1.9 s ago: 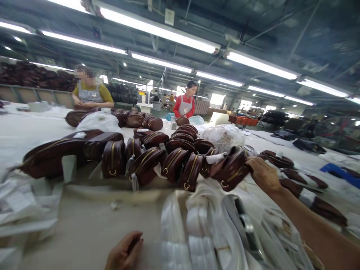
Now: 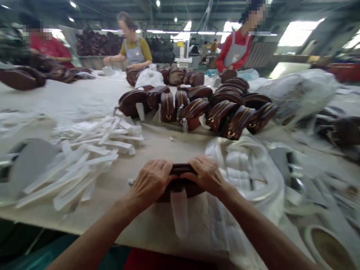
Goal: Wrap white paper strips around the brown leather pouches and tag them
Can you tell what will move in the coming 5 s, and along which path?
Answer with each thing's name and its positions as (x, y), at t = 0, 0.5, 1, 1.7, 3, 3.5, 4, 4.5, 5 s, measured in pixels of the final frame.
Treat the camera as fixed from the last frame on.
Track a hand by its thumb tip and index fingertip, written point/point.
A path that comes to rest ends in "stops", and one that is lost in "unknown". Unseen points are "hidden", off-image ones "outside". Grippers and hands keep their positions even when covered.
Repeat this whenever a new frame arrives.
brown leather pouch with white wrapping: (179, 182) (187, 188) (178, 183) (169, 178) (184, 188) (182, 188) stops
white paper strip: hidden hidden hidden hidden hidden (116, 139) (119, 141) (174, 149) (183, 155)
right hand: (180, 175)/(190, 170) (191, 180)/(195, 166) (330, 251)/(327, 247) (203, 184)/(201, 182) unknown

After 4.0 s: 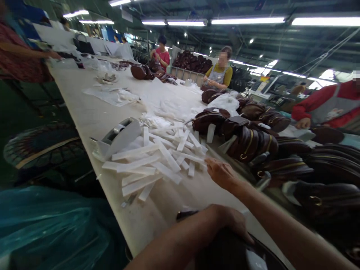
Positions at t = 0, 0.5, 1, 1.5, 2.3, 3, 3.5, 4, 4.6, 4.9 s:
white paper strip: (191, 158) (257, 217) (273, 240) hidden hidden outside stops
right hand: (210, 167)/(204, 166) (283, 238)/(272, 240) (285, 252)/(270, 243) (279, 251)/(269, 251) (264, 237)/(254, 233) outside outside outside outside outside

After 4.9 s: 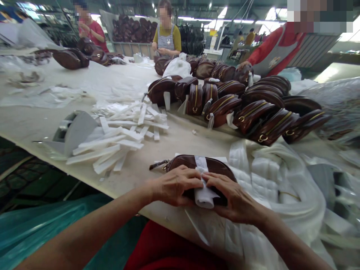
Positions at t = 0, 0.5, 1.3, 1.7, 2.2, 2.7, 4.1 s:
left hand: (192, 201)/(203, 189) (195, 201)/(204, 194) (191, 202)/(204, 204) (191, 201)/(204, 203) (190, 203)/(203, 202) (190, 205)/(198, 200) (202, 207)/(204, 200)
right hand: (216, 203)/(203, 185) (216, 200)/(201, 187) (218, 205)/(203, 191) (206, 239)/(198, 226) (204, 266)/(193, 245) (211, 210)/(203, 197) (221, 229)/(207, 222)

